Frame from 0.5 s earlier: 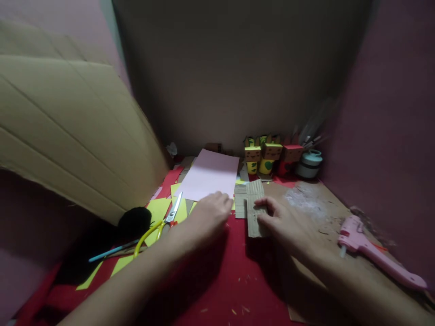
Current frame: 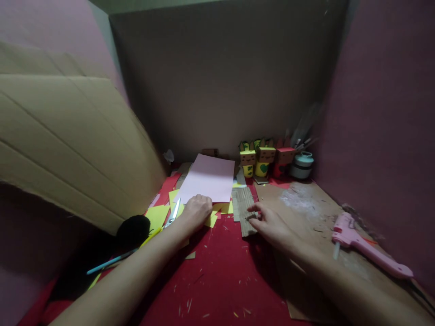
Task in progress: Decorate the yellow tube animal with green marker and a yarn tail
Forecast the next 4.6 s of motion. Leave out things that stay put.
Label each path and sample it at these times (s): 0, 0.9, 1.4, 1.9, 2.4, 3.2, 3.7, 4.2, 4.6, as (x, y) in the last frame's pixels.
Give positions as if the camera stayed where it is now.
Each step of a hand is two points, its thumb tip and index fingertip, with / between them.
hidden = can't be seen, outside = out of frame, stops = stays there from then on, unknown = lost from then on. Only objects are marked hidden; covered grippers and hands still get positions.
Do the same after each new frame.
short cardboard strip: (247, 216) (248, 217) (248, 217) (247, 218) (247, 219) (243, 216) (241, 216) (236, 216) (226, 222)
pink paper sheet: (209, 178) (184, 135) (157, 153) (157, 160) (160, 167) stops
long cardboard strip: hidden (195, 186) (195, 186) (195, 186) (195, 186) (196, 182) (192, 163) (184, 135) (169, 117)
left hand: (211, 209)/(209, 203) (150, 160)/(151, 162) (135, 170)/(127, 168) (140, 171)/(131, 168) (163, 166)/(158, 159) (192, 174)/(189, 175) (187, 155)/(187, 157) (176, 135)/(176, 136) (165, 122)/(164, 123)
right hand: (252, 223)/(248, 213) (254, 227)/(250, 220) (255, 225)/(251, 222) (256, 224)/(252, 223) (255, 226)/(251, 223) (252, 230)/(243, 222) (251, 232)/(241, 228) (245, 237)/(234, 236) (243, 247)/(227, 248)

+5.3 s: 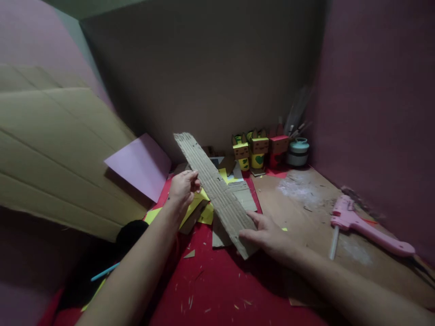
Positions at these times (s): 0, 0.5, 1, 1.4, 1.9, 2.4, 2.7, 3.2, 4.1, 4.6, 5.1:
long cardboard strip: (216, 193) (220, 202) (216, 193) (207, 212) (206, 215) (211, 224) (204, 176) (212, 186) (220, 194) (218, 194) (206, 190)
left hand: (196, 165)/(198, 165) (223, 200)/(222, 205) (224, 202)/(221, 204) (202, 187)/(202, 181) (185, 181)/(186, 171) (164, 178)/(163, 170) (187, 180)/(195, 176) (211, 192)/(212, 182) (220, 199)/(222, 193) (222, 202)/(225, 198) (221, 200)/(224, 199)
right hand: (238, 234)/(231, 220) (239, 241)/(229, 226) (238, 240)/(229, 226) (242, 259)/(225, 241) (245, 247)/(233, 256) (243, 223)/(246, 283) (236, 232)/(234, 213) (240, 237)/(242, 201) (242, 222)/(237, 217) (242, 222)/(237, 216) (241, 224)/(233, 230)

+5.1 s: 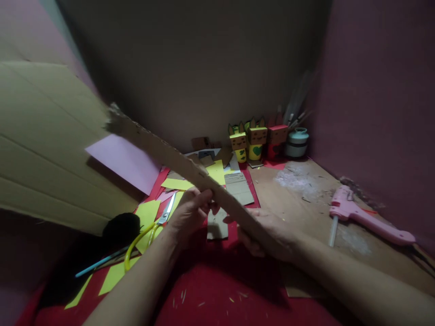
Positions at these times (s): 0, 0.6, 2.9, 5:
long cardboard strip: (198, 179) (215, 189) (218, 192) (348, 101)
left hand: (215, 190)/(219, 189) (223, 194)/(221, 195) (212, 188)/(202, 197) unknown
right hand: (236, 215)/(228, 222) (244, 198)/(221, 235) (240, 209)/(230, 233) (268, 187)/(274, 161)

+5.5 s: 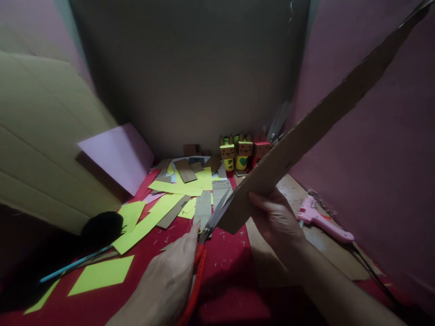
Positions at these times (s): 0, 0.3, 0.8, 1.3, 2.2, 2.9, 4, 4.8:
long cardboard strip: (311, 131) (294, 146) (281, 157) (282, 160) (266, 167) (260, 175) (259, 174) (252, 185)
red and yellow scissors: (203, 239) (202, 240) (199, 242) (193, 246) stops
left hand: (186, 257)/(202, 218) (182, 259)/(198, 227) (185, 261)/(202, 234) (178, 262)/(193, 234) (178, 266)/(190, 239) (186, 263)/(194, 237) (195, 259)/(204, 240) (182, 266)/(190, 253)
right hand: (248, 194)/(255, 180) (247, 195)/(253, 174) (244, 197)/(248, 176) (247, 193)/(246, 190) (236, 198)/(237, 195) (234, 202)/(234, 202) (230, 206)/(230, 206) (233, 200)/(233, 202)

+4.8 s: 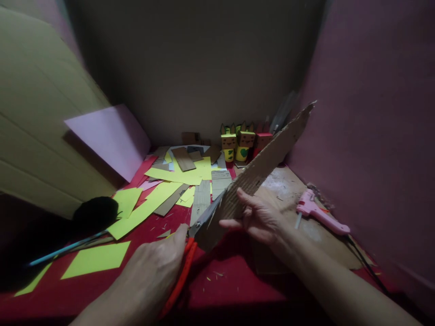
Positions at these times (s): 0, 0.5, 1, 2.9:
red and yellow scissors: (192, 235) (195, 233) (196, 234) (200, 230)
left hand: (180, 252)/(189, 240) (193, 248)/(200, 226) (184, 249)/(195, 232) (196, 246)/(206, 228)

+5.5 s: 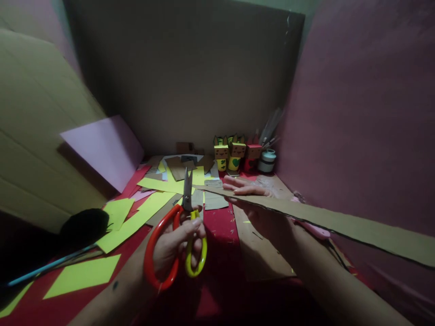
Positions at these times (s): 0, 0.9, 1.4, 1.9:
long cardboard strip: (316, 216) (248, 234) (226, 207) (234, 191)
red and yellow scissors: (182, 226) (220, 214) (209, 192) (211, 192)
left hand: (211, 221)/(205, 236) (244, 229)/(238, 207) (226, 204)/(225, 190) (209, 208)/(213, 191)
right hand: (241, 196)/(239, 193) (258, 185)/(266, 162) (245, 181)/(245, 179) (246, 179)/(249, 178)

